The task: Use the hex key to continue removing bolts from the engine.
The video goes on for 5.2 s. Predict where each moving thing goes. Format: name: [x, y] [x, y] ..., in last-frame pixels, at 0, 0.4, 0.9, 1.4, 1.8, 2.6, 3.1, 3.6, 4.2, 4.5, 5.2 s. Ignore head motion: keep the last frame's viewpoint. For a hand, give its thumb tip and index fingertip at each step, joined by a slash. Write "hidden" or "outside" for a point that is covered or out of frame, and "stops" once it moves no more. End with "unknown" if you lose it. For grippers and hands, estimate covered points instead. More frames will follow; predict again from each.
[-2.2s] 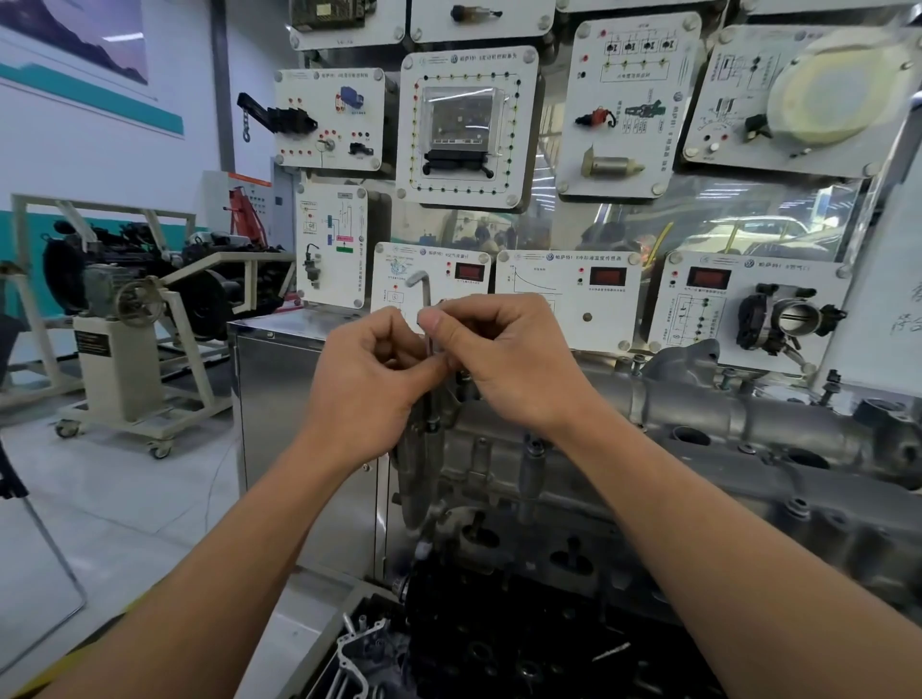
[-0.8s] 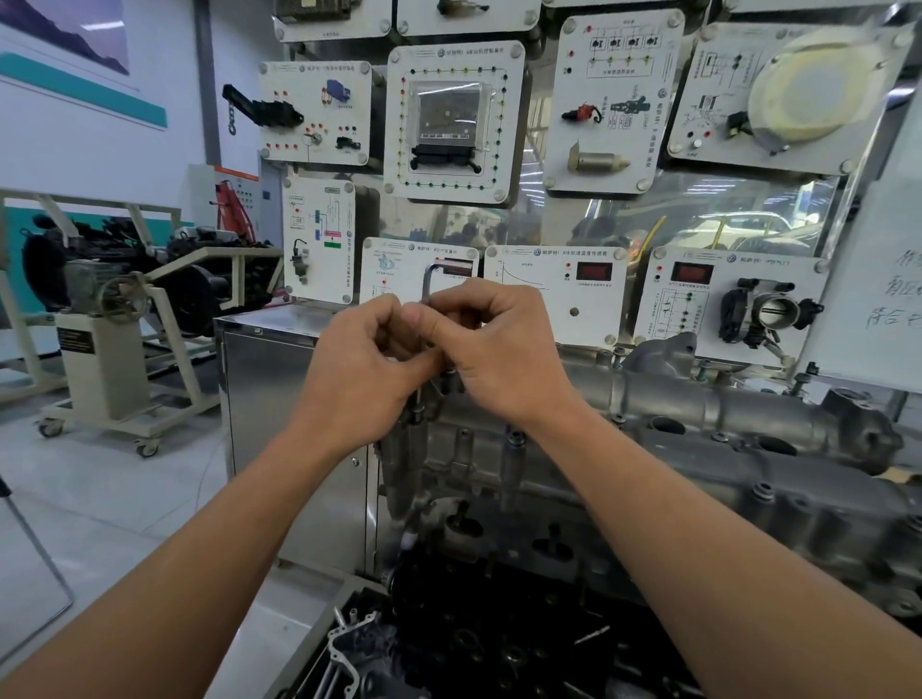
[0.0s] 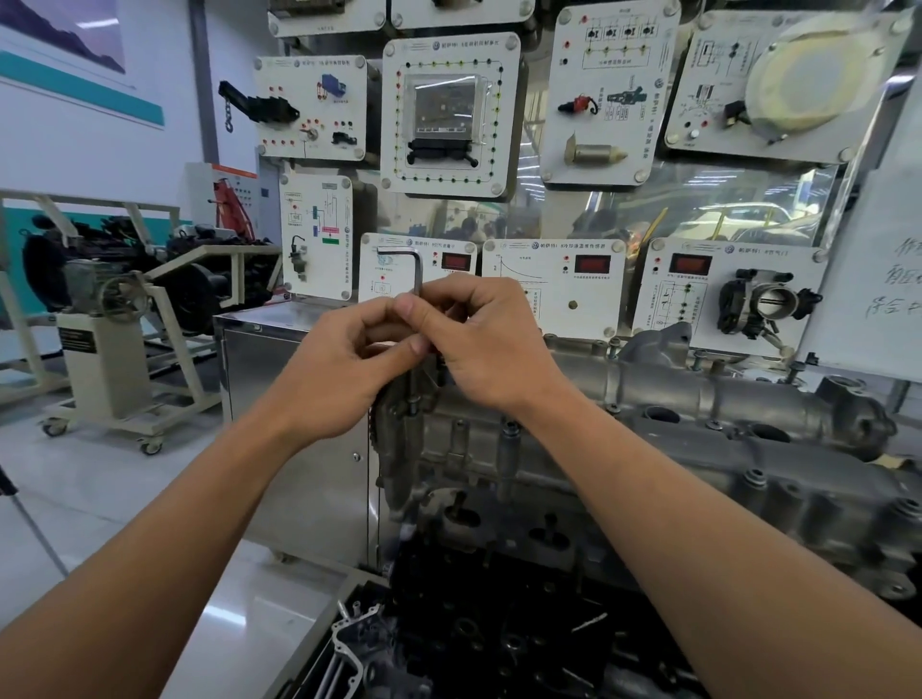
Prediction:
L-shaped metal hex key: [418, 314] [411, 314] [409, 312] [408, 309] [408, 309] [403, 313] [408, 308] [484, 324] [514, 336] stops
left hand: [427, 341]/[440, 324] [429, 344]/[415, 338] [430, 348]/[409, 336] [429, 343]/[414, 343] [424, 343]/[407, 337] [415, 346]/[432, 337] [424, 339]/[445, 329] [485, 364]/[496, 373] [521, 391]/[528, 384] [524, 393]/[513, 395] [508, 365]/[531, 358]
right hand: [406, 301]/[405, 313] [403, 312]/[402, 314] [404, 314]/[404, 311] [403, 316]/[402, 314] [403, 317]/[398, 315] [401, 314]/[401, 312] [404, 310]/[404, 307] [481, 311]/[475, 334] [513, 325]/[501, 331] [514, 331]/[504, 343] [516, 322]/[496, 328]

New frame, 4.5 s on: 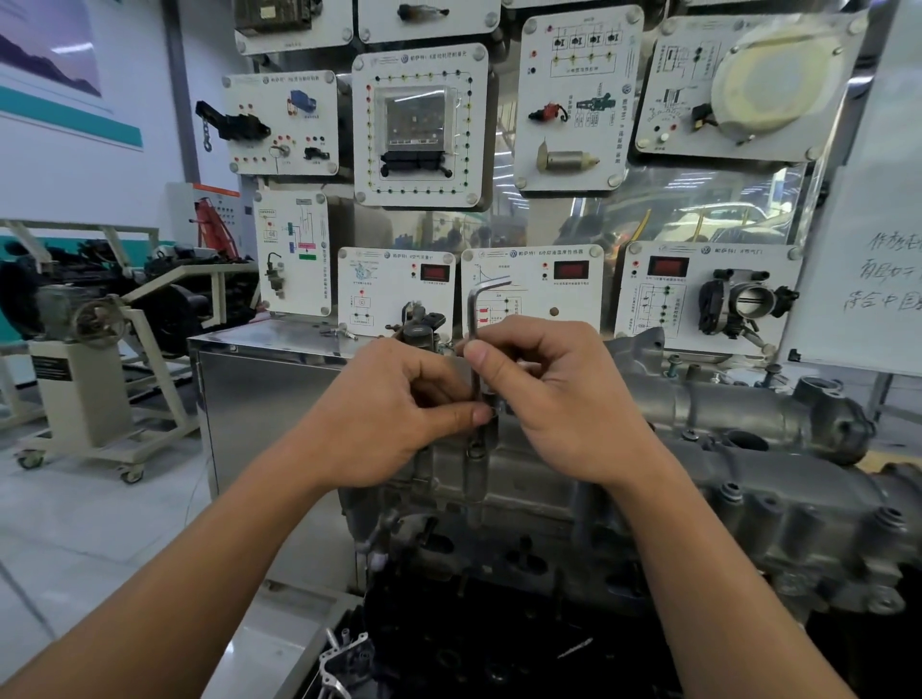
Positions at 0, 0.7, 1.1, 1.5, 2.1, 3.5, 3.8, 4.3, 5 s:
left hand: [486, 412]/[475, 415] [468, 383]/[492, 374] [478, 390]/[493, 374] [477, 386]/[493, 388] [497, 396]/[509, 384] [506, 405]/[489, 388] [474, 393]/[502, 383] [498, 397]/[494, 377] [492, 396]/[493, 378]
right hand: [471, 347]/[461, 360] [473, 338]/[453, 344] [477, 331]/[460, 346] [472, 343]/[453, 343] [458, 347]/[473, 346] [458, 341]/[460, 356] [463, 346]/[440, 346] [452, 356]/[460, 348] [457, 352]/[464, 348]

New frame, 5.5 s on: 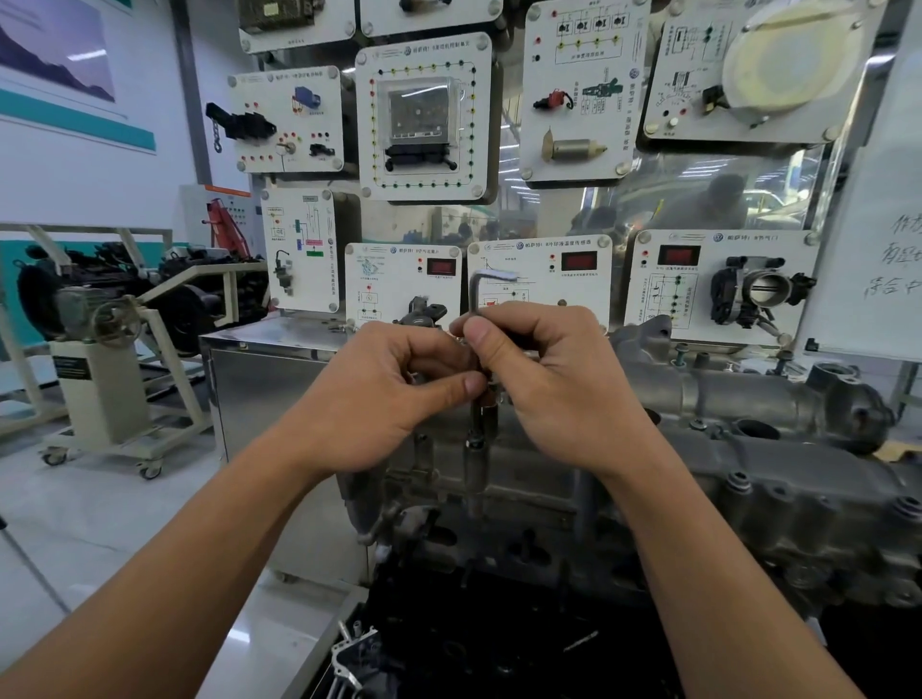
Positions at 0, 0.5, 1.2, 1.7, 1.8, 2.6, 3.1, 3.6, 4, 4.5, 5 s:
right hand: [469, 324]/[450, 336] [458, 333]/[454, 343] [459, 329]/[454, 339] [447, 329]/[449, 334] [450, 328]/[443, 335] [459, 320]/[443, 332] [452, 325]/[441, 332] [443, 330]/[442, 337] [470, 310]/[455, 341] [472, 318]/[453, 342] [469, 320]/[459, 352]

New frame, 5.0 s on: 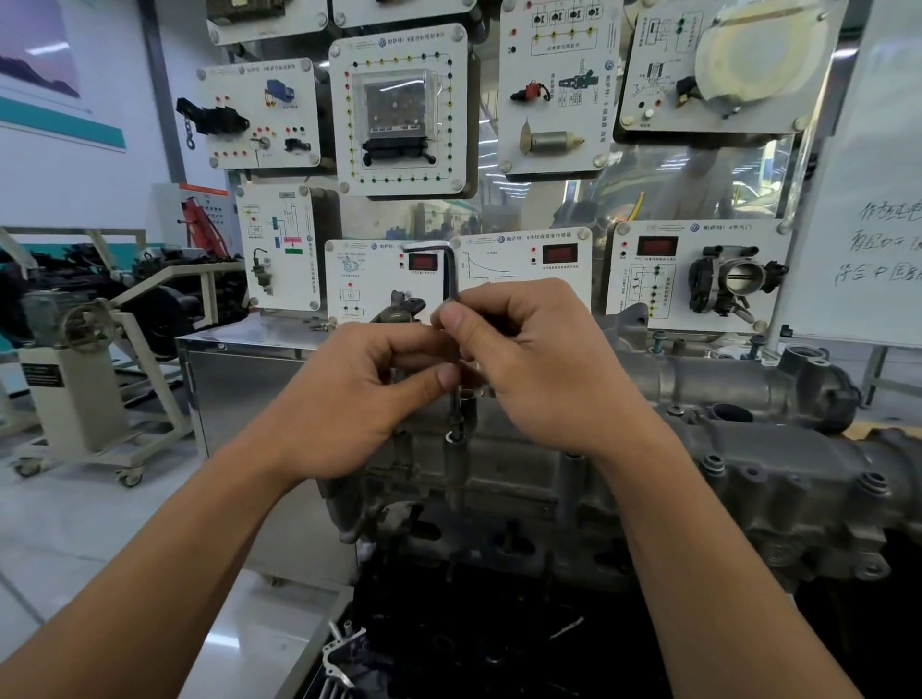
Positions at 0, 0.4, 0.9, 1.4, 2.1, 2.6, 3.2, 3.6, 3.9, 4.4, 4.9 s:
L-shaped metal hex key: [452, 331] [450, 331] [449, 329] [456, 333] [487, 296] [585, 350] [591, 353] [587, 351] [584, 346] [599, 343] [593, 358]
left hand: [462, 374]/[483, 354] [478, 381]/[475, 358] [482, 382]/[476, 364] [480, 370]/[475, 374] [473, 397]/[470, 363] [576, 382]/[602, 373] [595, 393]/[596, 388] [601, 392]/[586, 403] [598, 372]/[609, 405] [605, 380]/[619, 404] [597, 386]/[592, 427]
right hand: [445, 311]/[436, 344] [428, 315]/[431, 343] [427, 315]/[433, 331] [453, 302]/[453, 326] [482, 262]/[476, 294] [581, 321]/[584, 352] [569, 326]/[577, 356] [575, 310]/[577, 358] [593, 282]/[569, 338] [604, 243]/[575, 297] [593, 259]/[600, 314]

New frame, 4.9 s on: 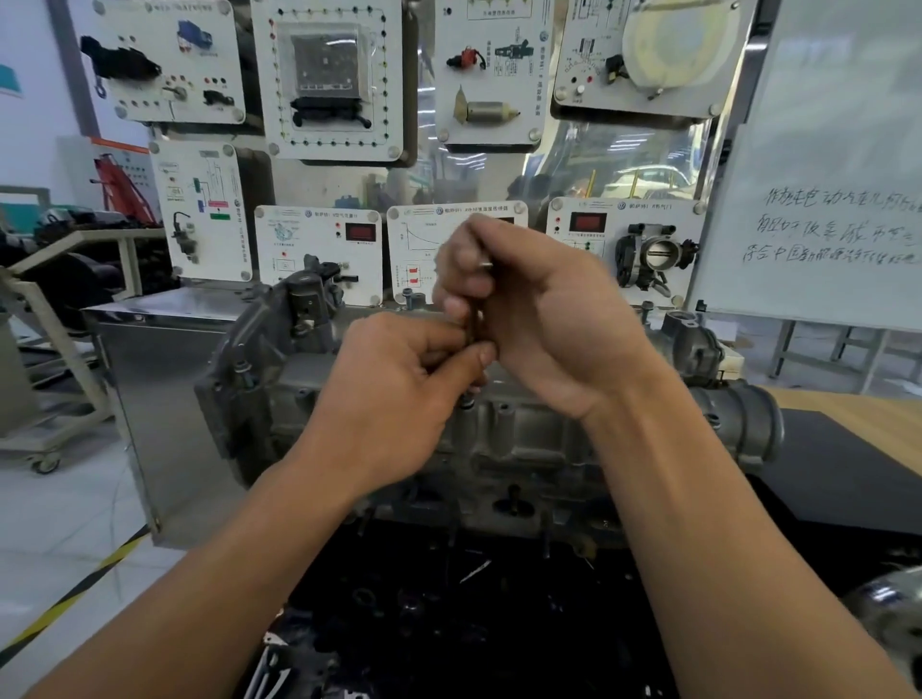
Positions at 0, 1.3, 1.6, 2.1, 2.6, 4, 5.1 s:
L-shaped metal hex key: [473, 314] [476, 305] [488, 304] [468, 307] [474, 305] [468, 296] [468, 295]
left hand: [484, 344]/[479, 381] [476, 359]/[495, 368] [476, 359]/[492, 365] [478, 365]/[490, 363] [493, 357]/[480, 363] [477, 343]/[488, 342] [469, 343]/[494, 328]
right hand: [466, 218]/[465, 269] [474, 213]/[426, 237] [498, 204]/[466, 241] [496, 205]/[459, 237] [422, 228]/[439, 243] [471, 266]/[451, 281] [464, 269]/[452, 290]

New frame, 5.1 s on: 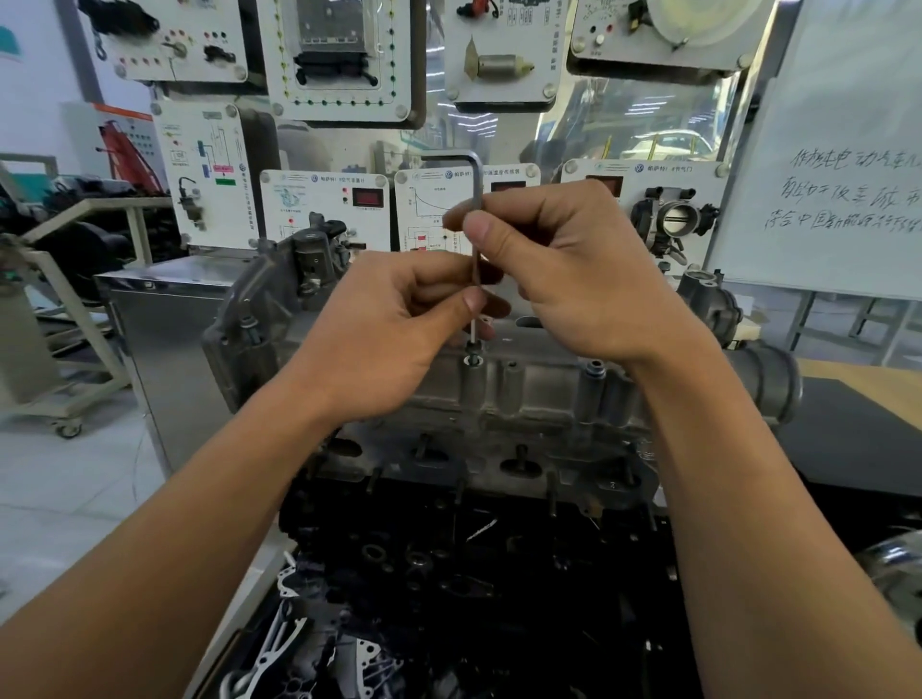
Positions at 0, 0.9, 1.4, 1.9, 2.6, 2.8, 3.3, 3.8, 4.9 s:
L-shaped metal hex key: [477, 248] [481, 252] [475, 250] [474, 243] [464, 249] [486, 226] [607, 223] [624, 261] [614, 267]
left hand: [478, 298]/[503, 283] [506, 291]/[479, 276] [500, 288]/[470, 287] [494, 284]/[480, 266] [490, 296]/[456, 305] [506, 345]/[490, 322] [532, 306]/[524, 289] [607, 313]/[652, 302] [623, 308]/[645, 293]
right hand: [473, 218]/[460, 242] [461, 203]/[471, 246] [452, 204]/[468, 247] [455, 215]/[458, 252] [447, 229]/[449, 263] [467, 205]/[479, 248] [587, 202]/[611, 258] [608, 254]/[619, 300] [608, 244]/[597, 244]

